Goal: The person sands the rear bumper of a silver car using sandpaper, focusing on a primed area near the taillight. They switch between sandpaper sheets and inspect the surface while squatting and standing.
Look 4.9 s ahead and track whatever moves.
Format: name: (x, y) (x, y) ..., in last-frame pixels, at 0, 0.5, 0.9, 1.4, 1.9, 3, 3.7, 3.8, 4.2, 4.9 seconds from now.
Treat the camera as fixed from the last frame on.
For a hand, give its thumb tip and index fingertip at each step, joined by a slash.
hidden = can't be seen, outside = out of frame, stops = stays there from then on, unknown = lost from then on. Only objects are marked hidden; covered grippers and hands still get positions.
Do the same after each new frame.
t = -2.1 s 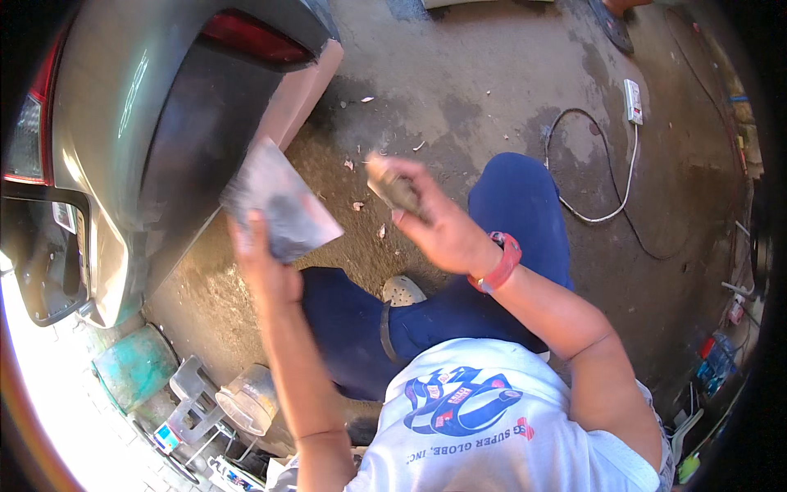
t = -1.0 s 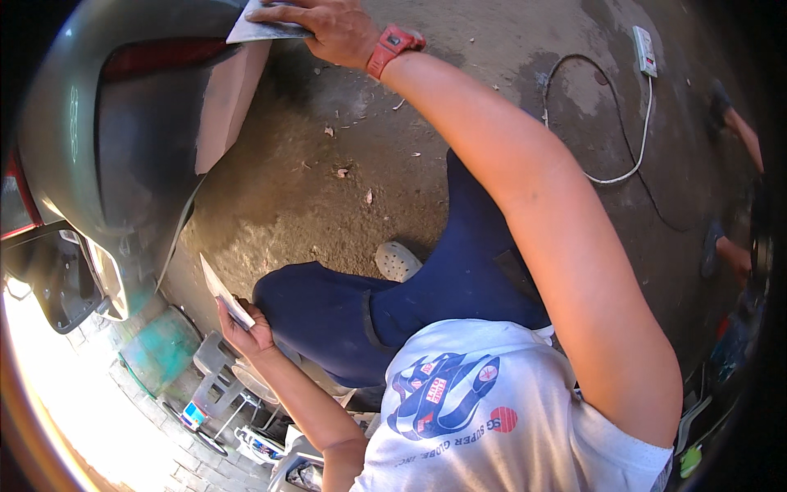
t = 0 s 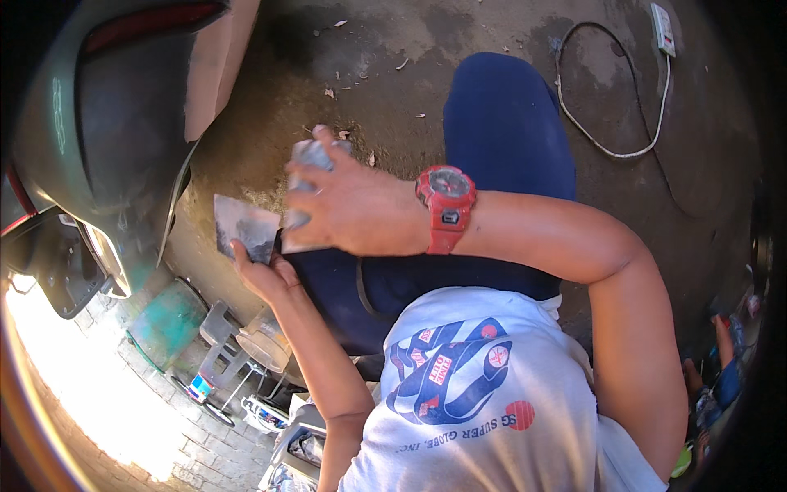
square metal putty spreader: (245, 229) (208, 247) (203, 237) (237, 218) (240, 230) (242, 225) (215, 220) (222, 220) (228, 224) (229, 231)
square metal putty spreader: (312, 182) (298, 119) (307, 47) (276, 18) (243, 58) (268, 54) (282, 172) (277, 128) (260, 35) (230, 121)
left hand: (234, 230)/(237, 208) (199, 259)/(204, 243) (192, 246)/(199, 234) (221, 217)/(221, 212) (224, 227)/(224, 222) (226, 223)/(225, 218) (205, 222)/(207, 217) (208, 222)/(213, 217) (213, 226)/(214, 222) (216, 233)/(216, 229)
right hand: (321, 231)/(289, 239) (299, 153)/(291, 123) (336, 22)/(303, 27) (261, 45)/outside (232, 99)/(242, 58) (257, 97)/(269, 47) (281, 193)/(264, 172) (278, 145)/(273, 116) (249, 67)/(262, 20) (224, 157)/(227, 111)

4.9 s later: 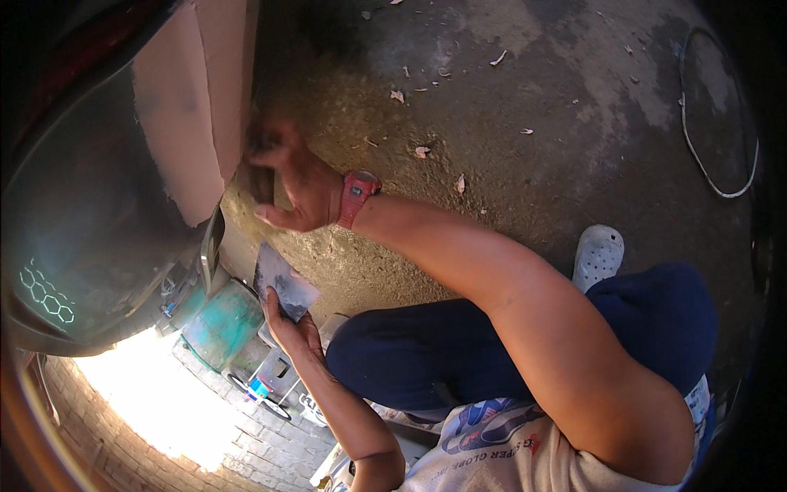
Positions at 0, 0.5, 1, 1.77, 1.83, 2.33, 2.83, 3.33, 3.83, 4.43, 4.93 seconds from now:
square metal putty spreader: (285, 282) (280, 277) (265, 269) (372, 262) (373, 266) (330, 235) (329, 240) (322, 235) (311, 227) (304, 239) (301, 235)
square metal putty spreader: (261, 166) (312, 126) (341, 196) (403, 339) (439, 279) outside outside (359, 65) (329, 168) (371, 211) (337, 283)
left hand: (269, 288)/(268, 278) (264, 285)/(263, 273) (246, 285)/(244, 268) (340, 284)/(333, 245) (343, 285)/(332, 246) (298, 245)/(300, 213) (298, 249)/(305, 217) (294, 249)/(299, 218) (286, 248)/(289, 222) (278, 255)/(275, 226) (281, 248)/(279, 221)
right hand: (262, 216)/(252, 155) (324, 139)/(327, 102) (361, 210)/(342, 156) (473, 371)/(392, 379) (500, 316)/(422, 306) outside outside (343, 49)/(340, 14) (331, 164)/(332, 131) (433, 227)/(346, 226) (413, 302)/(334, 326)

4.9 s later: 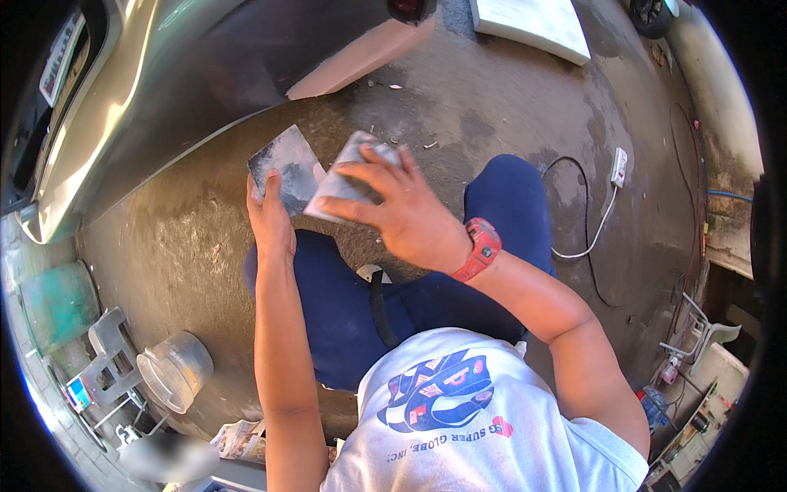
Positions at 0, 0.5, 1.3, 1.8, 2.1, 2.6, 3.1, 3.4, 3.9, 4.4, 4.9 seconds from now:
square metal putty spreader: (287, 171) (309, 170) (263, 167) hidden hidden hidden (247, 173) (252, 173) (261, 160) (266, 170) (288, 170)
square metal putty spreader: (353, 178) (379, 155) (374, 45) (349, 41) (337, 40) (336, 46) (372, 33) (367, 27) (355, 40) (362, 27) (388, 157)
left hand: (272, 168)/(269, 156) (293, 166)/(287, 152) (253, 166)/(248, 153) (253, 164)/(250, 157) (259, 155)/(256, 149) (258, 158)/(255, 152) (255, 161)/(251, 152) (251, 167)/(242, 156) (260, 157)/(250, 146) (253, 166)/(243, 156) (272, 165)/(264, 151)
right hand: (387, 211)/(331, 210) (402, 191)/(358, 173) (345, 64)/(385, 51) (313, 50)/(362, 51) (297, 53)/(352, 43) (295, 57)/(353, 55) (324, 45)/(380, 46) (319, 28)/(375, 39) (316, 44)/(369, 42) (322, 30)/(364, 30) (387, 193)/(390, 144)

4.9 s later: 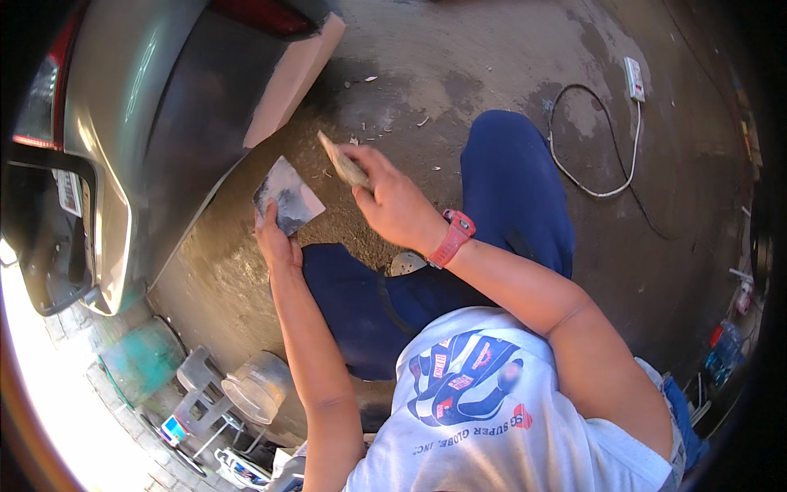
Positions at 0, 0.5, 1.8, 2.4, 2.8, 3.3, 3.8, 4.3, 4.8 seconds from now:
square metal putty spreader: (288, 197) (303, 195) (128, 0) outside hidden hidden hidden hidden hidden
square metal putty spreader: (346, 164) (364, 157) (330, 161) (286, 78) (273, 95) (282, 79) (281, 68) (283, 69) (263, 88)
left hand: (270, 198)/(264, 187) (288, 195)/(282, 183) outside unknown
right hand: (359, 195)/(341, 153) (379, 172)/(340, 162) (324, 163)/(340, 145) (258, 106)/(300, 76) (252, 112)/(292, 77) (257, 103)/(300, 70) (244, 98)/(287, 66) (251, 93)/(299, 64) (241, 117)/(286, 77)

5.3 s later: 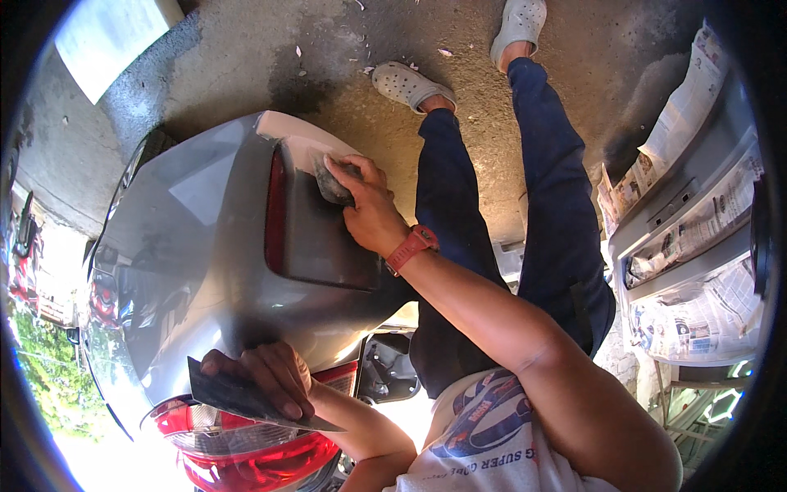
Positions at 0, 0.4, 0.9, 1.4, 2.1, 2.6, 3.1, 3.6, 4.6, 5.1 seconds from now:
square metal putty spreader: (252, 399) (253, 398) (253, 401) (244, 378) (346, 235) (208, 368) (211, 372) stops
square metal putty spreader: (333, 178) (334, 197) (327, 179) (355, 179) (468, 184) (374, 196) (342, 181) (345, 180) (327, 175) (314, 185)
left hand: (226, 389)/(209, 354) (223, 385)/(210, 353) (226, 390)/(207, 350) (225, 372)/(214, 333) (328, 249)/(295, 225) (225, 368)/(199, 382) (231, 363)/(210, 393) (232, 366)/(212, 399) (230, 365)/(213, 398) (234, 363)/(216, 394)
right hand: (352, 207)/(328, 161) (357, 223)/(326, 182) (343, 205)/(322, 160) (366, 212)/(341, 169) (487, 209)/(444, 203) (391, 216)/(363, 176) (357, 211)/(334, 165) (359, 203)/(335, 161) (344, 204)/(316, 157) (337, 211)/(307, 166)

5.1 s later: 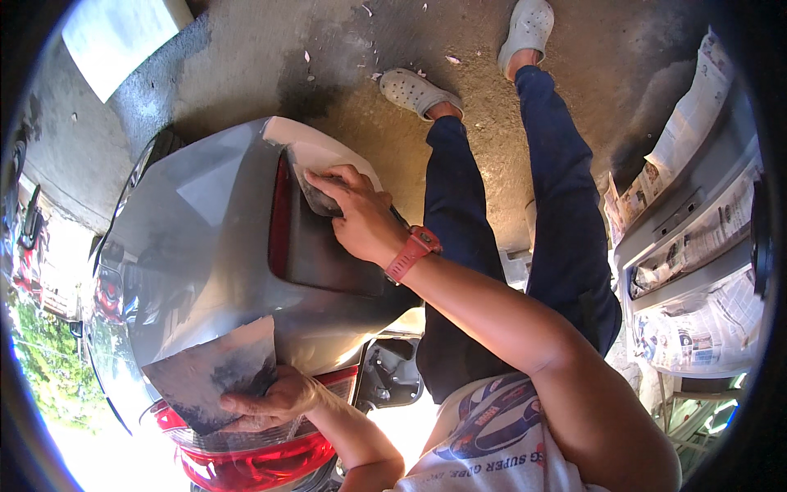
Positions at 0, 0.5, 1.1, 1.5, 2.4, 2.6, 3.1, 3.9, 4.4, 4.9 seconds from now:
square metal putty spreader: (320, 191) (313, 178) (348, 190) (340, 203) (334, 195) (342, 204) (317, 181) (354, 194) (348, 209) (348, 190)
right hand: (342, 217)/(312, 172) (336, 217)/(308, 173) (359, 216)/(346, 171) (359, 229)/(338, 185) (352, 223)/(332, 178) (361, 226)/(336, 182) (336, 212)/(316, 165) (364, 223)/(352, 175) (371, 232)/(346, 191) (363, 218)/(345, 173)

